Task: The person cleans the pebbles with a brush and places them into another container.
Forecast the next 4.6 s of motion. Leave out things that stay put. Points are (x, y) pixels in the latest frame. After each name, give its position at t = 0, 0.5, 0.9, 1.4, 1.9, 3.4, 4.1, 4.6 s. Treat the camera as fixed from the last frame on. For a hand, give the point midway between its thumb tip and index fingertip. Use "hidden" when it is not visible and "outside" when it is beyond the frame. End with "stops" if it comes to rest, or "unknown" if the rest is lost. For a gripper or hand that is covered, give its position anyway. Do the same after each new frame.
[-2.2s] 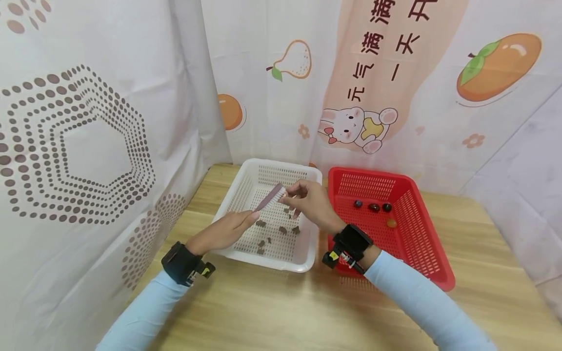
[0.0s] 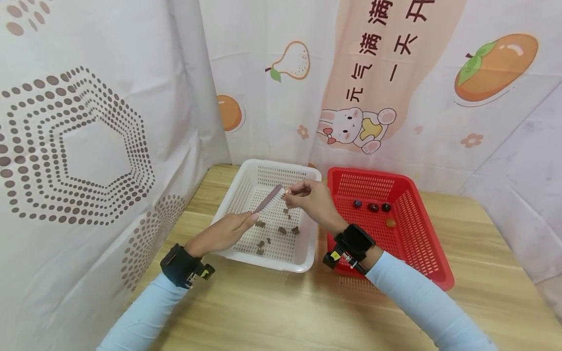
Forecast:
small pale pebble: (288, 192) (288, 192) (288, 193) (288, 193) (283, 199) (336, 193) (350, 195) (347, 198)
left hand: (259, 223) (258, 223) (257, 223) (258, 223) (258, 222) (244, 226) stops
right hand: (290, 198) (290, 198) (290, 200) (292, 198) (285, 202) (340, 195) (354, 196) (353, 200)

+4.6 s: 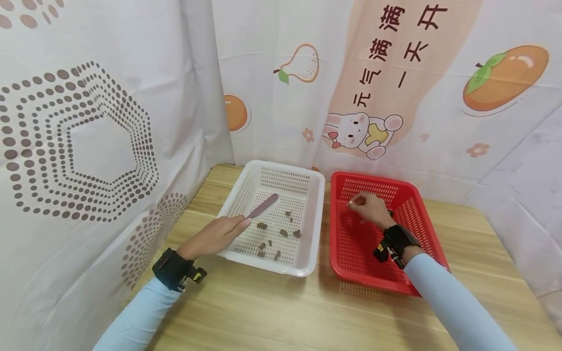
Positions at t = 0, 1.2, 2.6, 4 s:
mauve cleaning brush: (262, 207) (262, 208) (264, 216) (276, 247)
small pale pebble: (351, 203) (346, 210) (347, 213) (349, 216)
left hand: (249, 229) (248, 229) (251, 232) (263, 250)
right hand: (357, 205) (352, 214) (354, 213) (359, 217)

